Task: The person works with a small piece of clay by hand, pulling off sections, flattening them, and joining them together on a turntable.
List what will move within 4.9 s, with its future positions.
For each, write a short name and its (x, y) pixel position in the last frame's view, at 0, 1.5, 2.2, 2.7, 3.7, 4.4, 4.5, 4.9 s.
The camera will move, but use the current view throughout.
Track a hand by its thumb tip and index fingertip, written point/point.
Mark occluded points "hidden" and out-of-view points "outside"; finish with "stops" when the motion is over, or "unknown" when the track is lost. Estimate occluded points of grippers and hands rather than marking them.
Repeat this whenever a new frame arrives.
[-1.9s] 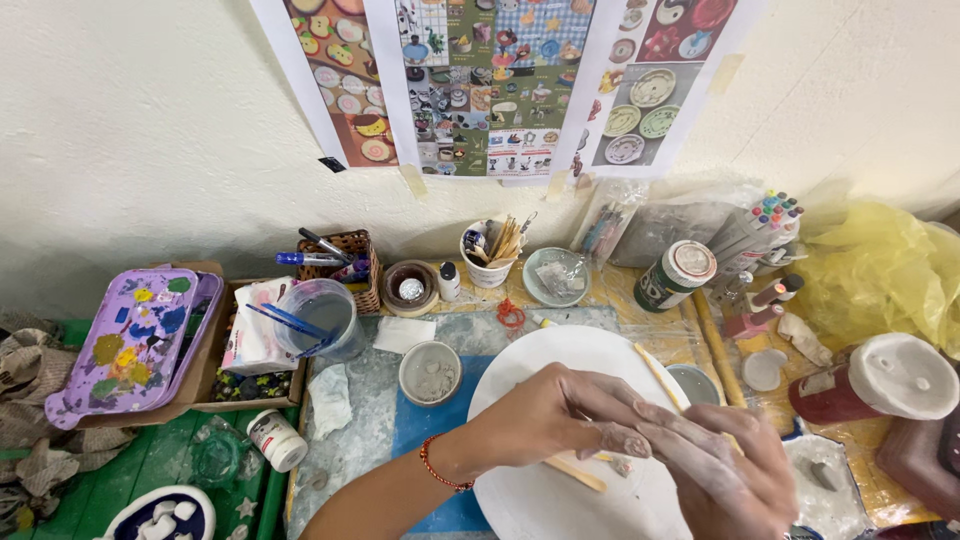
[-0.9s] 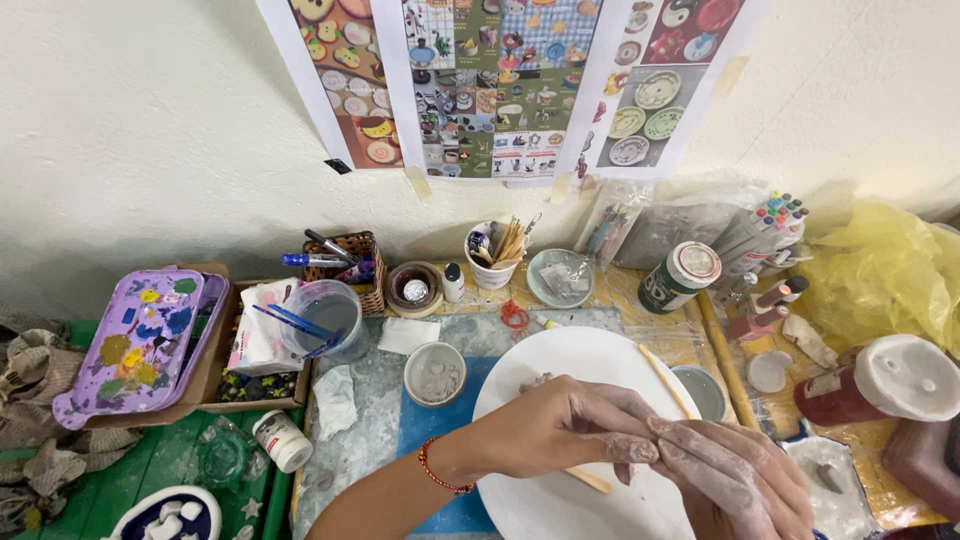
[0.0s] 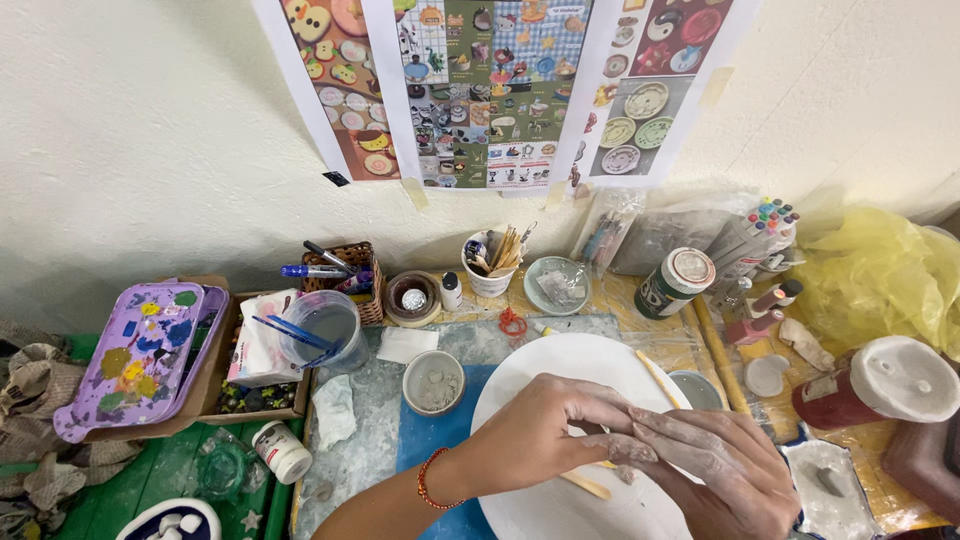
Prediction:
left hand: (626, 455)/(644, 441) (631, 435)/(647, 432) (633, 419)/(645, 416) (623, 414)/(628, 411) (585, 328)/(646, 341) (489, 288)/(571, 264) (492, 297)/(574, 269) (483, 289)/(562, 257)
right hand: (627, 451)/(651, 421) (638, 436)/(657, 414) (634, 418)/(656, 400) (630, 426)/(641, 401) (607, 408)/(609, 389) (545, 454)/(535, 393) (530, 470)/(531, 395) (509, 518)/(520, 407)

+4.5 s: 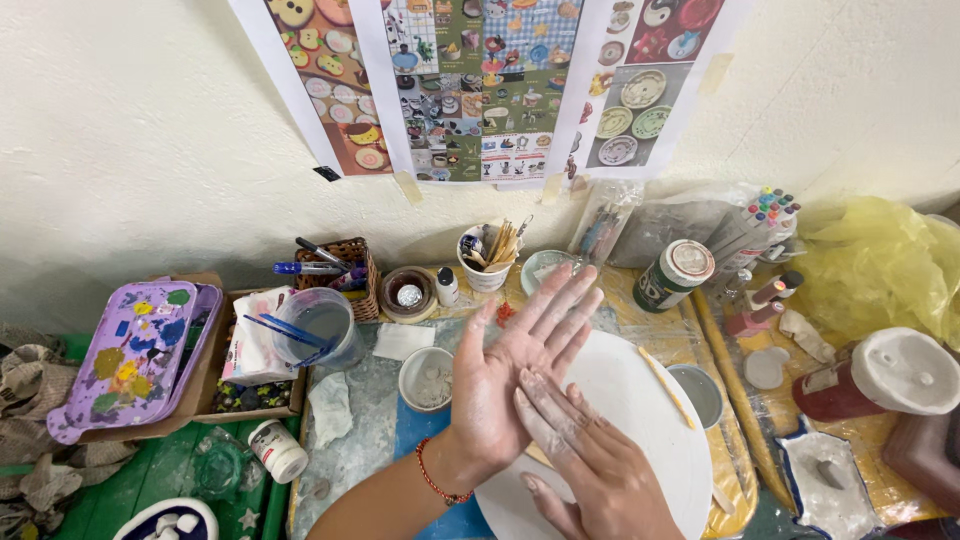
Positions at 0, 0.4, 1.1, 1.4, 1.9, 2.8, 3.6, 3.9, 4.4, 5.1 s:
left hand: (489, 297)/(573, 268) (479, 289)/(561, 255) (467, 285)/(556, 249) (510, 292)/(582, 260) (511, 300)/(595, 273) (498, 298)/(558, 261) (496, 303)/(566, 267) (514, 313)/(582, 286) (522, 310)/(596, 286) (497, 299)/(566, 266)
right hand: (529, 472)/(529, 397) (507, 521)/(518, 408) (514, 491)/(548, 372) (503, 500)/(526, 373) (511, 476)/(527, 366) (526, 531)/(503, 397) (572, 513)/(536, 390) (531, 488)/(536, 374) (547, 487)/(546, 372) (517, 516)/(511, 393)

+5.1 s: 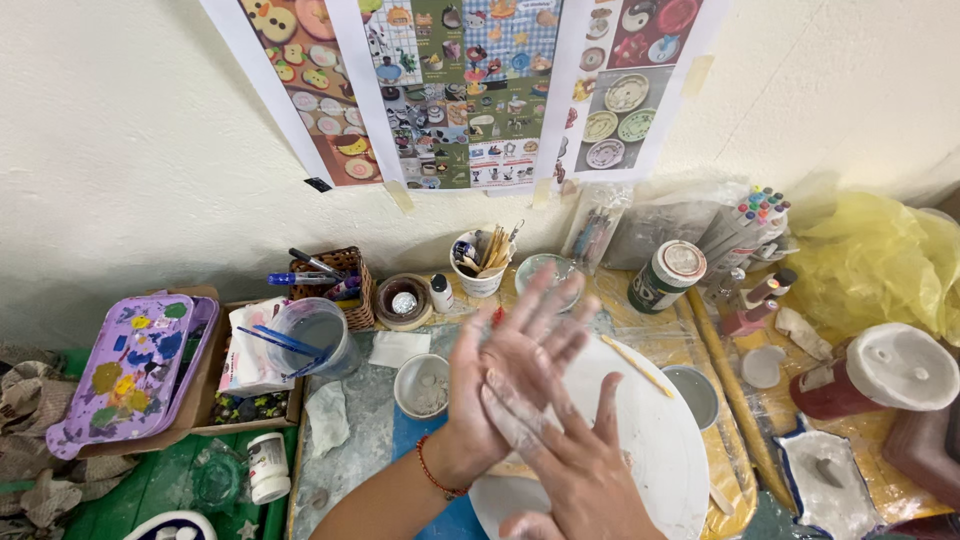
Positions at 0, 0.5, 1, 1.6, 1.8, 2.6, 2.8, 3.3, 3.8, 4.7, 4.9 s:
left hand: (486, 303)/(554, 268) (508, 314)/(577, 283) (526, 328)/(582, 290) (540, 335)/(603, 306) (565, 341)/(628, 320) (583, 398)/(587, 392) (584, 405)/(585, 398) (580, 420)/(585, 403) (588, 417)/(592, 401) (586, 415)/(590, 397) (587, 408)/(594, 391)
right hand: (509, 518)/(503, 396) (507, 504)/(517, 383) (504, 483)/(522, 388) (550, 415)/(552, 367) (560, 412)/(564, 381) (596, 395)/(584, 364) (596, 398)/(590, 368) (597, 413)/(589, 378) (603, 418)/(597, 383) stops

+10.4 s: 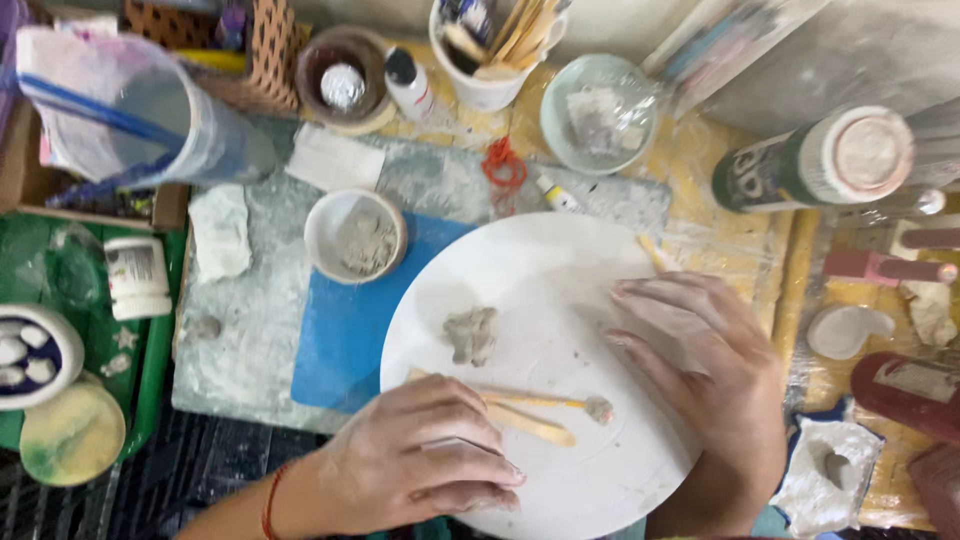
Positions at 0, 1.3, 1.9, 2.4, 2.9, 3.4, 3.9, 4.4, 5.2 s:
large grey clay lump: (470, 334) (470, 334) (470, 334) (470, 334) (503, 365) (543, 463) (526, 442) (510, 423) (542, 427)
left hand: (501, 516)/(512, 478) (504, 479)/(502, 449) (503, 487)/(499, 457) (537, 436)/(551, 400) (517, 392)/(520, 333) (570, 492)/(558, 398) (549, 445)/(535, 425) (539, 416)/(527, 391) (572, 421)/(565, 370)
right hand: (614, 341)/(628, 296) (530, 458)/(568, 452) (540, 462)/(571, 436) (650, 385)/(663, 370) (636, 394)/(633, 375) (527, 513)/(586, 419) (559, 433)/(565, 425) (546, 398)/(543, 385) (577, 393)/(586, 407)

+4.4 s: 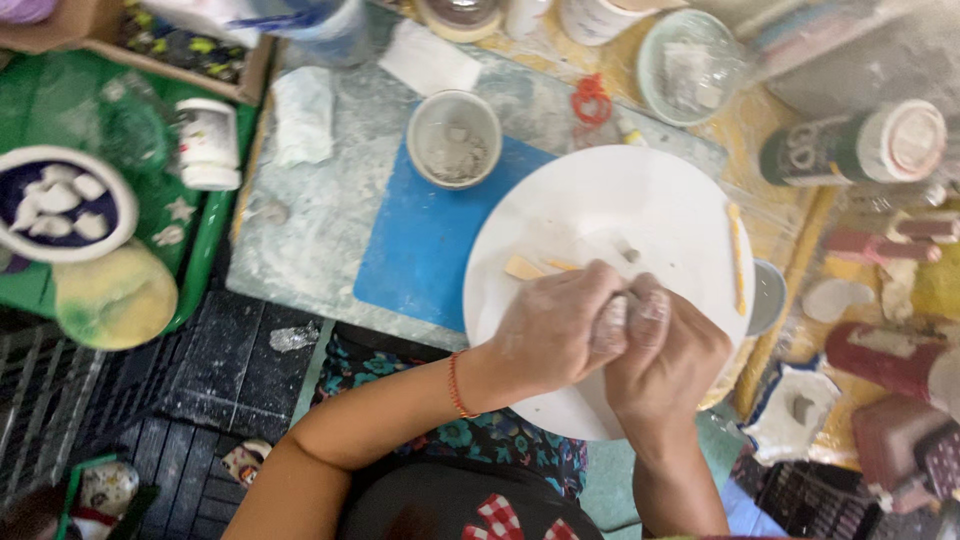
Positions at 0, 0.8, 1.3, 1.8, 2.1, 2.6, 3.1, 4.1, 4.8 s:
large grey clay lump: (627, 309) (646, 320) (656, 327) (704, 342) (714, 344) (712, 379) (740, 401) (750, 376) (748, 380)
smaller grey clay lump: hidden hidden (626, 306) (628, 297) (618, 292) (638, 264) (647, 246) (663, 213) (663, 213)
left hand: (638, 314)/(617, 295) (664, 322)/(663, 277) (628, 264)/(644, 267) (639, 254)/(666, 298) (635, 247)/(642, 300) (684, 185)/(623, 283) (696, 227)/(735, 204) (575, 223)/(607, 177) (464, 156)/(477, 133)
right hand: (654, 295)/(628, 294) (670, 299)/(649, 325) (709, 310)/(663, 286) (764, 318)/(670, 336) (787, 325)/(687, 329) (746, 361)/(692, 376) (768, 395)/(717, 391) (774, 381)/(746, 371) (777, 384)/(747, 372)

